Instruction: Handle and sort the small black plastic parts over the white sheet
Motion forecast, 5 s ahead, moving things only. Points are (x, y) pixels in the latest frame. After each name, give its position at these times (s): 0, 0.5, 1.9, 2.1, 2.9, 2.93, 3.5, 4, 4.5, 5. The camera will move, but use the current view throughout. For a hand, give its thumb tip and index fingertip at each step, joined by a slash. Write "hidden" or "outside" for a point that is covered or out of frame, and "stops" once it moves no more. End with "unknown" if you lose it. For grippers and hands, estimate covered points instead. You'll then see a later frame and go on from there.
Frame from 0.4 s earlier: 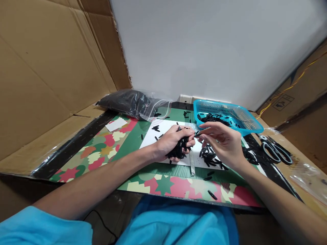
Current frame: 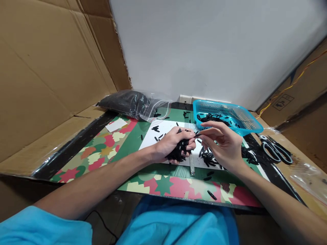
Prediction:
small black plastic part: (197, 134) (195, 133) (195, 133) (195, 133) (197, 132) (197, 132) (205, 123) hidden hidden hidden
left hand: (199, 133)/(190, 143) (197, 129)/(188, 138) (196, 129)/(188, 137) (196, 129)/(188, 137) (198, 130)/(188, 137) (198, 130)/(188, 137) (199, 132)/(190, 141) (205, 148)/(192, 153) (206, 141)/(192, 152) (199, 130)/(190, 140)
right hand: (201, 137)/(202, 126) (201, 135)/(200, 134) (198, 136)/(197, 135) (199, 136)/(197, 136) (200, 137)/(199, 134) (200, 136)/(199, 133) (209, 125)/(207, 126) (197, 139)/(195, 139) (196, 141)/(198, 142) (204, 129)/(204, 132)

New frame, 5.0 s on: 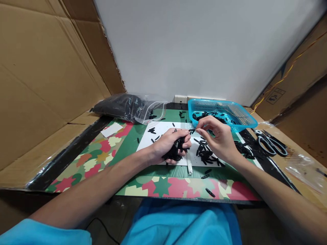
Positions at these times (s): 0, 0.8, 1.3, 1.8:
right hand: (198, 128)/(198, 131) (192, 134)/(193, 135) (193, 135)/(193, 135) (196, 130)/(196, 132)

